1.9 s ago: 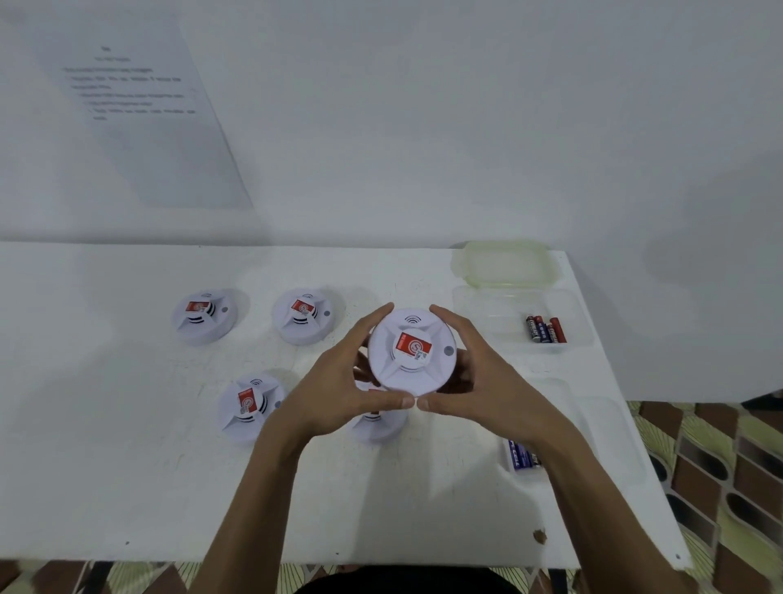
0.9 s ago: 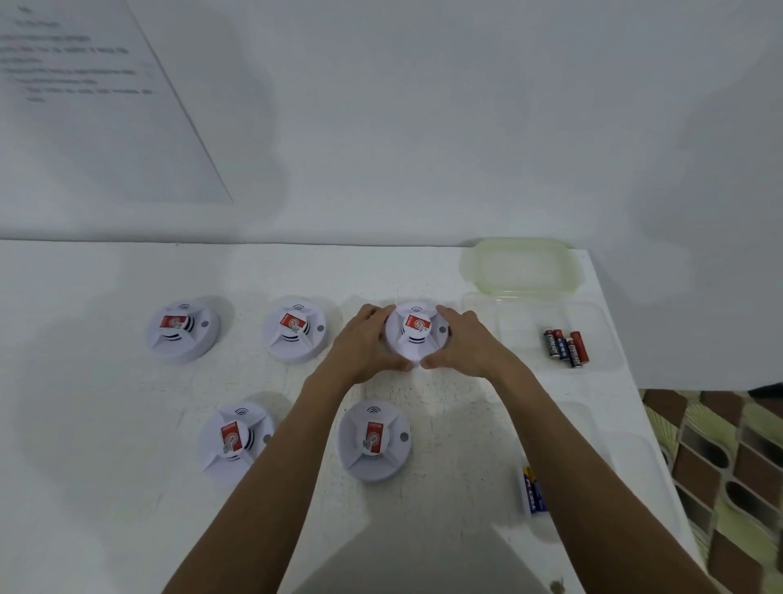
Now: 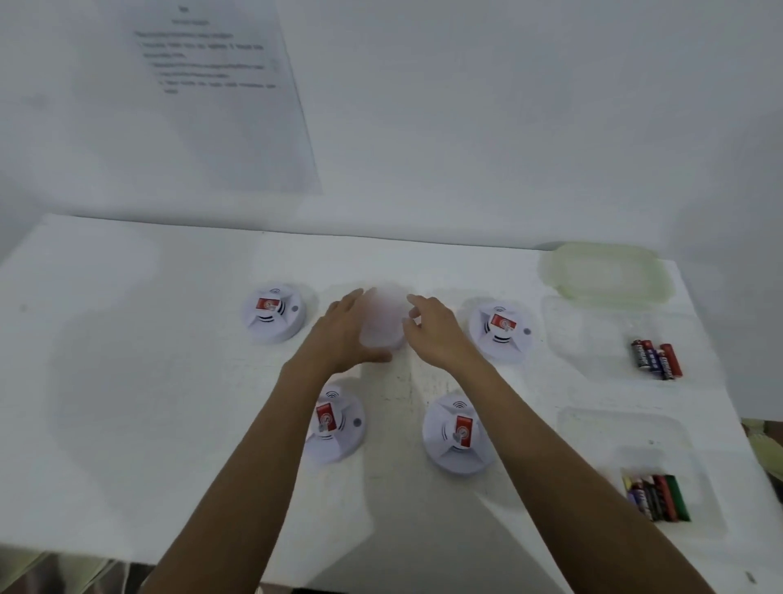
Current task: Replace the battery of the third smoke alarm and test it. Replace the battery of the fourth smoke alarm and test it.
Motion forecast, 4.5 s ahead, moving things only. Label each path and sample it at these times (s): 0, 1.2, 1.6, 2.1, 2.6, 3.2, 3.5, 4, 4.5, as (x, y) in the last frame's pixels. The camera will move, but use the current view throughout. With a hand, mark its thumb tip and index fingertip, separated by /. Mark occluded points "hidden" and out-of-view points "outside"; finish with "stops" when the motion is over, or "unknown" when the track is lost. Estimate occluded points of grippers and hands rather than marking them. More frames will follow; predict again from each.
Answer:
white round smoke alarm: (384, 318) (630, 413) (669, 441) (621, 421) (598, 409) (547, 406) (546, 407) (567, 412) (622, 429)
white plastic mounting plate: hidden (640, 411) (679, 441) (671, 440) (655, 429) (574, 414) (535, 414) (565, 429) (565, 429)
red AA battery: hidden hidden hidden hidden hidden (585, 449) (577, 447) (599, 455) (598, 441)
red AA battery: hidden hidden hidden hidden hidden (557, 421) (555, 421) (575, 428) (629, 444)
left hand: (392, 357)/(370, 289) (644, 480)/(619, 348) (669, 474)/(631, 359) (598, 449)/(594, 351) (623, 468)/(592, 350) (579, 468)/(549, 348) (577, 472)/(532, 347) (605, 482)/(551, 347) (689, 484)/(613, 356)
right hand: (410, 320)/(410, 303) (667, 412)/(671, 376) (685, 484)/(716, 403) (635, 482)/(670, 374) (655, 419)/(671, 399) (580, 408)/(583, 409) (553, 421)/(551, 420) (643, 403)/(646, 406) (599, 426)/(615, 428)

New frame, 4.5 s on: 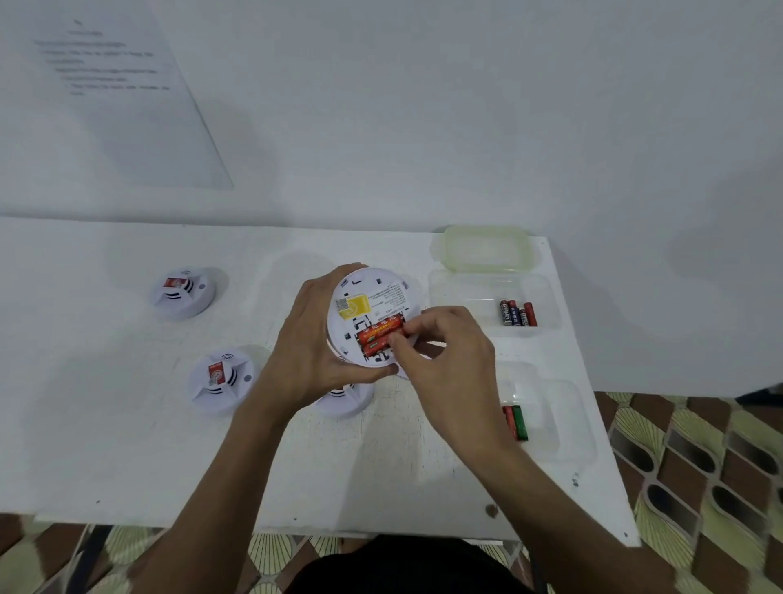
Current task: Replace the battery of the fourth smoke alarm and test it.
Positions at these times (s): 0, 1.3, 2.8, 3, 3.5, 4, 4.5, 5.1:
white round smoke alarm: (373, 317) (432, 338) (411, 347) (413, 345) (432, 339) (441, 341) (443, 330) (428, 314)
red AA battery: (383, 342) (541, 404) (531, 418) stops
red AA battery: (379, 328) (443, 348) (431, 359) (436, 356) (537, 374) (540, 416) stops
left hand: (406, 346)/(379, 270) (466, 375)/(450, 299) (447, 388)/(419, 306) (446, 380)/(429, 290) (453, 389)/(436, 296) (463, 388)/(444, 296) (479, 368)/(465, 285) (454, 355)/(449, 271)
right hand: (395, 336)/(402, 334) (537, 402)/(532, 402) (414, 365)/(410, 366) (420, 365)/(416, 360) (530, 366)/(530, 359) (550, 407)/(541, 407) (541, 323)/(532, 323) (509, 317)/(506, 305)

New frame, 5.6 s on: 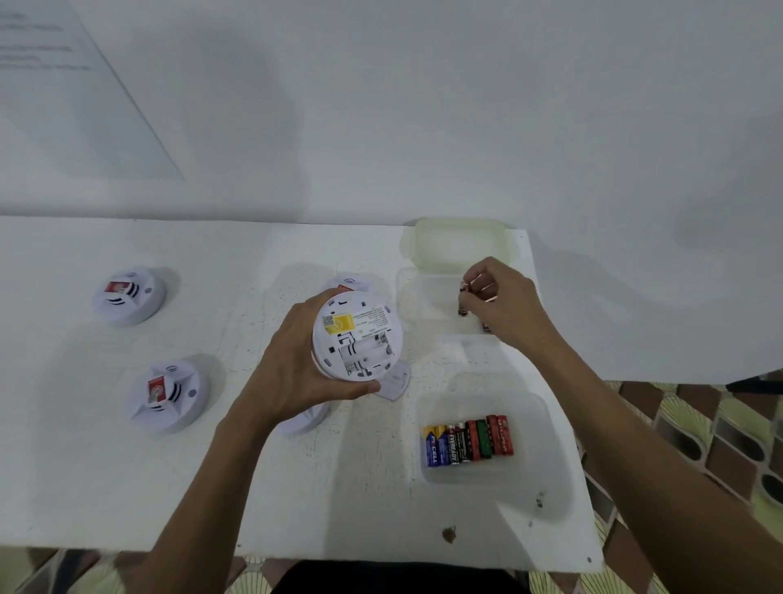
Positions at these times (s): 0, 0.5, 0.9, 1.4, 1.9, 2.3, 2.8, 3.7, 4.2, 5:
white round smoke alarm: (357, 337) (358, 333) (356, 338) (355, 336) (360, 328) (371, 324) (375, 330) (365, 314) (351, 311) (321, 328)
black Eveready AA battery: (464, 300) (375, 332) (361, 346) (358, 349) (368, 340) (379, 335) (383, 342) (376, 324) (360, 322) (329, 339)
blue and red AA battery: (485, 314) (485, 314) (485, 314) (485, 314) (484, 312) (484, 311) (483, 310) (394, 327) (370, 335) (345, 352)
left hand: (389, 380)/(373, 283) (387, 377)/(370, 278) (380, 370)/(364, 281) (382, 381)/(361, 278) (384, 378)/(362, 270) (392, 381)/(365, 274) (396, 384)/(370, 279) (394, 352)/(368, 264) (380, 345)/(345, 260) (352, 359)/(319, 276)
right hand: (467, 297)/(468, 287) (384, 334)/(372, 327) (378, 350)/(353, 345) (381, 346)/(356, 341) (391, 332)/(390, 278) (449, 300)/(434, 278) (498, 310)/(498, 313) (403, 320)/(415, 312) (382, 333)/(391, 328) (360, 325)/(377, 308)

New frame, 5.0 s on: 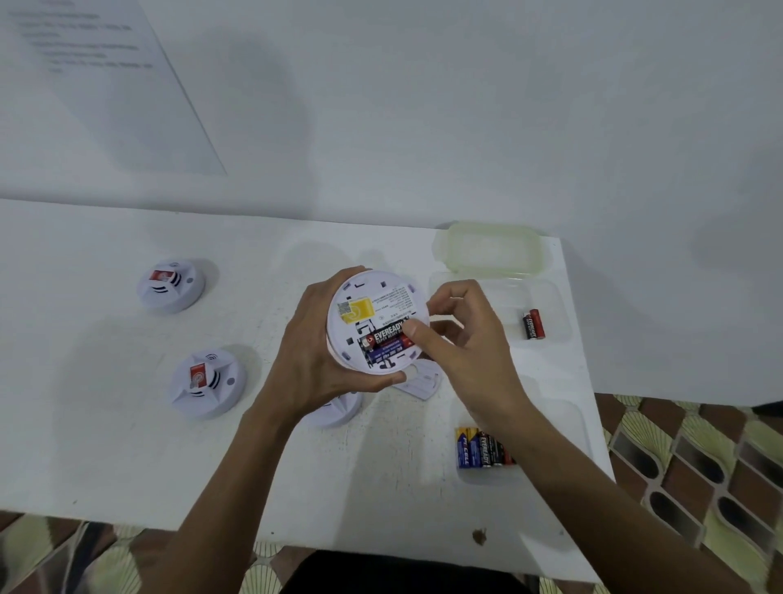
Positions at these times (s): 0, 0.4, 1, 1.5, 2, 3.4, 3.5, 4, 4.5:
white round smoke alarm: (377, 322) (341, 328) (276, 333) (278, 335) (290, 332) (289, 319) (289, 320) (294, 319) (284, 307)
white plastic mounting plate: (418, 378) (418, 378) (398, 365) (394, 338) (321, 320) (304, 317) (303, 317) (305, 319) (295, 305)
black Eveready AA battery: (387, 333) (349, 339) (282, 344) (281, 343) hidden hidden hidden hidden hidden
blue and red AA battery: (391, 348) (355, 355) (310, 357) (270, 359) (275, 365) hidden hidden hidden hidden
left hand: (408, 353)/(375, 272) (365, 361)/(341, 278) (299, 370)/(283, 287) (302, 379)/(282, 289) (316, 373)/(301, 280) (301, 345)/(288, 267) (303, 346)/(293, 267) (309, 348)/(292, 271) (296, 335)/(283, 259)
right hand: (408, 322)/(425, 306) (374, 326)/(382, 300) (387, 380)/(401, 335) (371, 325)/(379, 330) (282, 345)/(303, 306) (278, 340)/(294, 294) (274, 343)/(293, 294) (273, 334)/(296, 292) (269, 311)/(288, 279)

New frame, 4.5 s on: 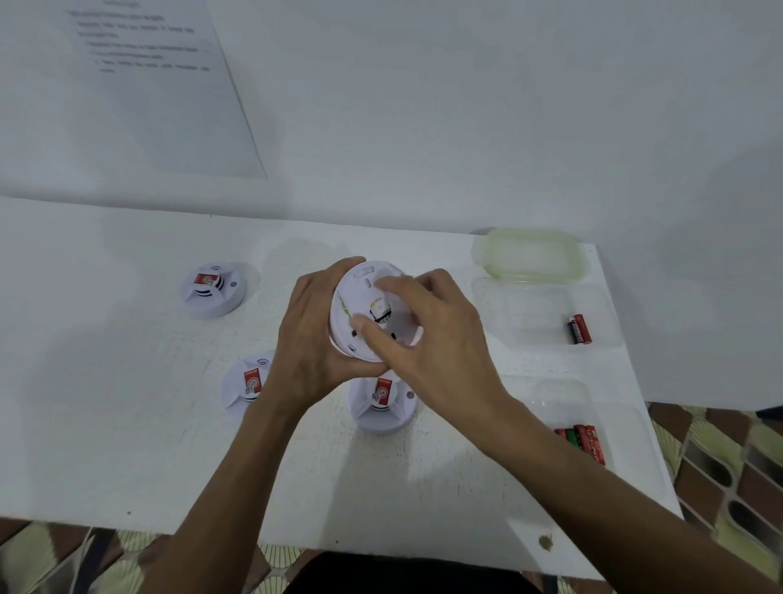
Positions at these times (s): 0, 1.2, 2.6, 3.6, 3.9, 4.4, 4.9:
white round smoke alarm: (374, 311) (415, 331) (427, 337) (432, 341) stops
left hand: (392, 339)/(371, 263) (430, 381)/(410, 283) (432, 394)/(421, 284) stops
right hand: (362, 315)/(374, 283) (462, 325)/(442, 282) (468, 332)/(451, 287) (445, 399)/(450, 289) stops

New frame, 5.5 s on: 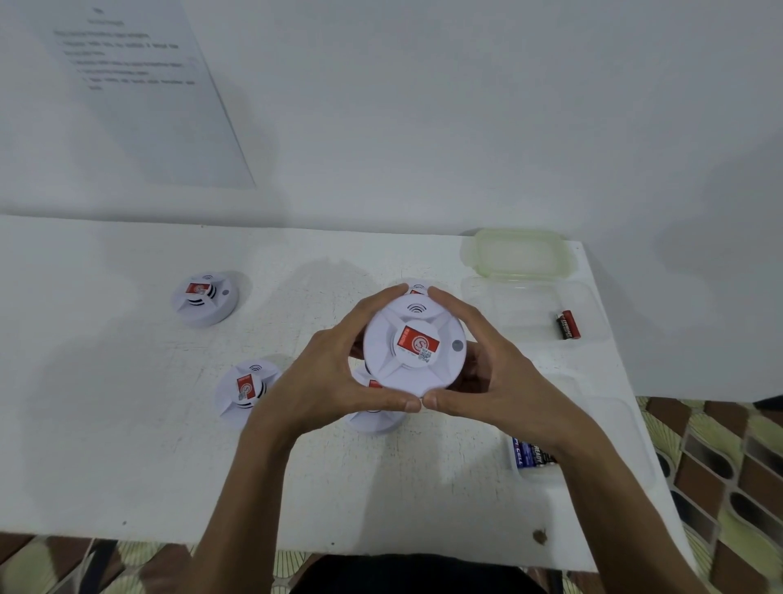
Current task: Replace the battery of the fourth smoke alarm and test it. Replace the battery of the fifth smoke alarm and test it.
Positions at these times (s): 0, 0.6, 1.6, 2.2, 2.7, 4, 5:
white round smoke alarm: (416, 344) (415, 344) (401, 341) (302, 289) (314, 299) stops
white round smoke alarm: (204, 299) (204, 299) (204, 299) (204, 299) (204, 299) (206, 292) (393, 340)
left hand: (415, 396)/(404, 290) (409, 393)/(400, 293) (397, 386)/(387, 290) (301, 326)/(294, 261) (307, 329)/(303, 274) (221, 320)/(198, 268) (407, 397)/(386, 290)
right hand: (426, 397)/(429, 294) (425, 396)/(429, 294) (408, 388)/(415, 293) (301, 325)/(317, 262) (308, 326)/(327, 279) (242, 289)/(230, 287) (419, 342)/(423, 319)

